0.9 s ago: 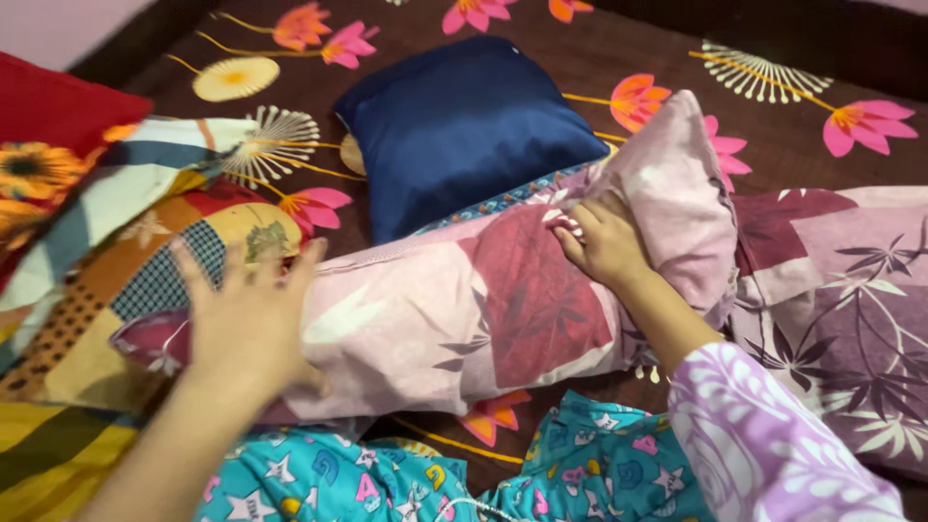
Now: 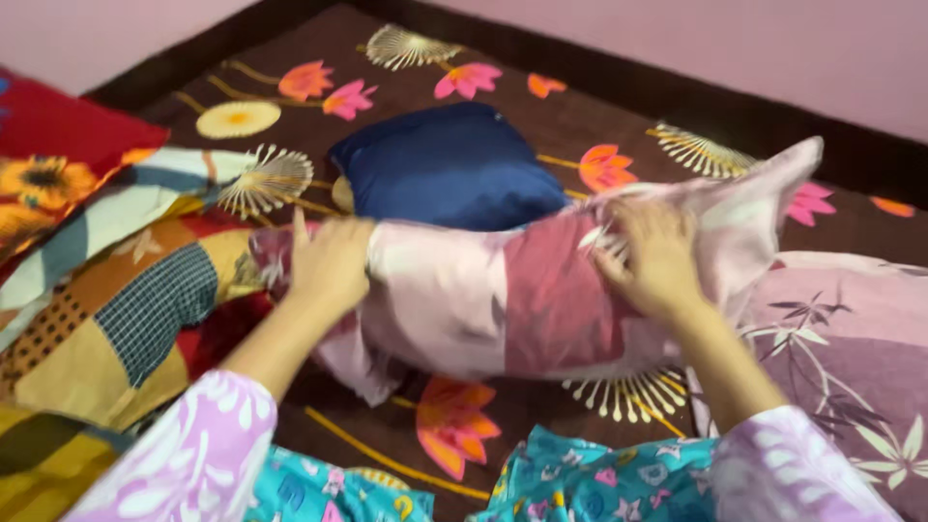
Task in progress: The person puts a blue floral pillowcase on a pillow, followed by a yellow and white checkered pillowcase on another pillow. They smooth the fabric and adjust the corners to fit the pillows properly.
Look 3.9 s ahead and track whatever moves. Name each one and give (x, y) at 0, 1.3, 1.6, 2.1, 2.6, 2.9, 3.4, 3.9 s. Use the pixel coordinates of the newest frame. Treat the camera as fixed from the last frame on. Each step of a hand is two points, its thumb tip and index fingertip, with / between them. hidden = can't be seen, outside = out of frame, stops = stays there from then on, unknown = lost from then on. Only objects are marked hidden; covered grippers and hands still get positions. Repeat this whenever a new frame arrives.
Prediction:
pink and maroon floral pillow: (508, 297) (505, 290) (520, 300) (555, 383) (532, 372) (583, 312) (566, 223) (538, 238)
left hand: (352, 268)/(365, 226) (422, 314)/(397, 259) (430, 332)/(389, 281) (405, 330)/(376, 293) (429, 281)/(411, 233) (444, 263)/(468, 118) (443, 192)/(468, 144) (545, 177)/(524, 113)
right hand: (594, 257)/(614, 205) (490, 282)/(494, 246) (500, 303)/(506, 269) (585, 305)/(578, 262) (575, 299)/(603, 282) (640, 214)/(678, 207) (646, 255)/(666, 180) (583, 297)/(593, 233)

